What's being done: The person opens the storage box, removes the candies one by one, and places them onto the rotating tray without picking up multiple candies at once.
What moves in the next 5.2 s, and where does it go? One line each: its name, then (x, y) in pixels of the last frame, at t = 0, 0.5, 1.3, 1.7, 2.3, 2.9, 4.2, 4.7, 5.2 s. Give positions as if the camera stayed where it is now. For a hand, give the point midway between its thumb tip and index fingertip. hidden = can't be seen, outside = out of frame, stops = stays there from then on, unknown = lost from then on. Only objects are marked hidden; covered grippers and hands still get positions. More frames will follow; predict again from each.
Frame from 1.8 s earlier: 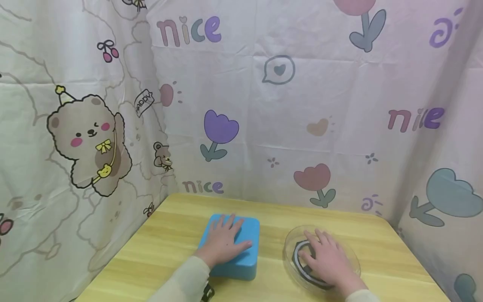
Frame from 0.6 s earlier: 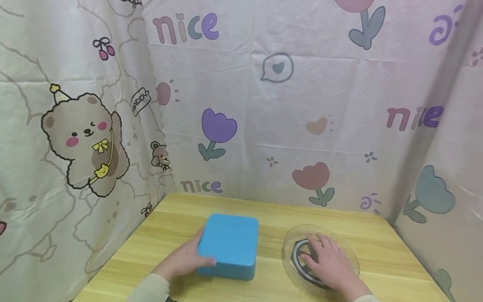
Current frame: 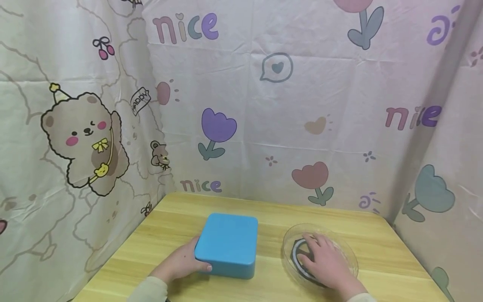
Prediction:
right hand: (297, 246) (282, 242) (229, 228) (211, 222) (202, 222) (208, 223) (210, 222) (211, 222) (212, 217)

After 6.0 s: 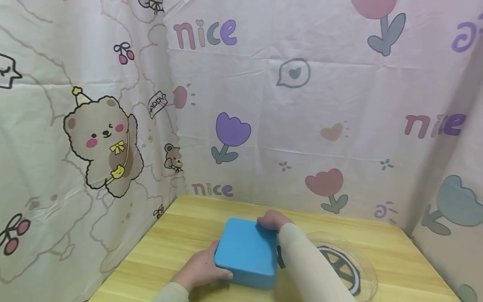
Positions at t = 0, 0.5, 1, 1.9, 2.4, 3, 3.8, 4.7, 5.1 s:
blue square lid: (247, 246) (247, 246) (247, 245) (248, 247) (248, 248) (249, 246) (242, 240) (195, 233) (184, 237)
blue square storage box: (246, 279) (249, 282) (249, 284) (245, 292) (253, 281) stops
left hand: (221, 259) (220, 259) (221, 259) (222, 240) (224, 243) (224, 243) (216, 234) (178, 225) (171, 231)
right hand: (257, 223) (263, 227) (264, 227) (269, 240) (268, 249) (269, 247) (261, 239) (205, 235) (187, 240)

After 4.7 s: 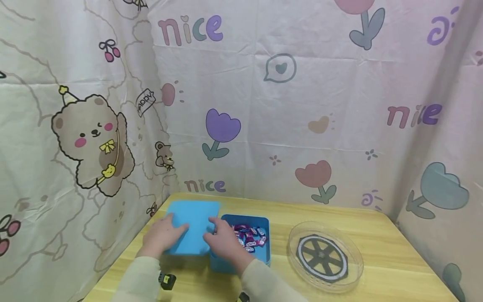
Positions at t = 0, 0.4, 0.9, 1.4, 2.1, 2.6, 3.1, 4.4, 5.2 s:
blue square lid: (190, 226) (180, 231) (181, 239) (183, 244) stops
left hand: (173, 220) (166, 227) (172, 237) (173, 244) (184, 235) (209, 233) (215, 236) stops
right hand: (200, 228) (182, 234) (177, 241) (179, 244) (189, 231) (229, 224) (240, 230) (242, 235) (272, 229)

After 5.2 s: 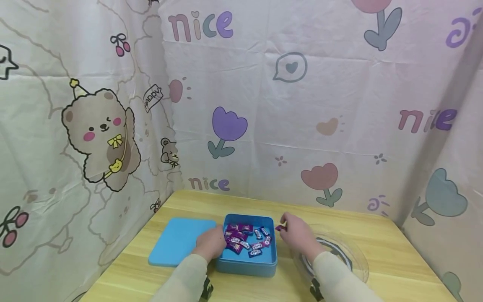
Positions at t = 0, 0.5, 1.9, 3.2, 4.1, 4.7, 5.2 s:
purple wrapped candy: (280, 227) (307, 237) hidden (308, 242) stops
blue and white wrapped candy: (254, 253) (254, 253) (254, 253) (253, 251) (264, 238) (271, 230) (302, 222)
right hand: (277, 230) (306, 238) (274, 234) (246, 254) (249, 250) (265, 234) (301, 227)

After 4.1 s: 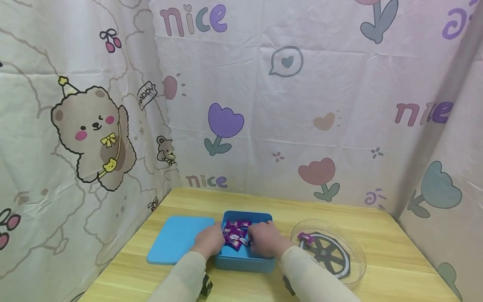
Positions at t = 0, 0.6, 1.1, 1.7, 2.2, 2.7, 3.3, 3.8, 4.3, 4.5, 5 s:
blue and white wrapped candy: (262, 235) (269, 226) (299, 217) hidden hidden hidden hidden (315, 233) stops
right hand: (247, 246) (263, 231) (298, 223) (313, 233) (312, 234) (304, 229) (271, 227) (251, 235) (248, 243) stops

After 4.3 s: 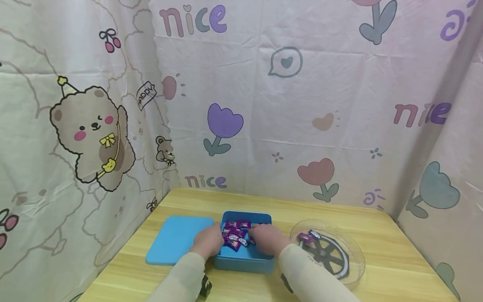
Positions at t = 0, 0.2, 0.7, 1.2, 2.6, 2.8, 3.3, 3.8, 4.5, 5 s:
right hand: (247, 243) (247, 244) (247, 246) (247, 242) (320, 231) (323, 234) (323, 233) (297, 225) (254, 227) (250, 233)

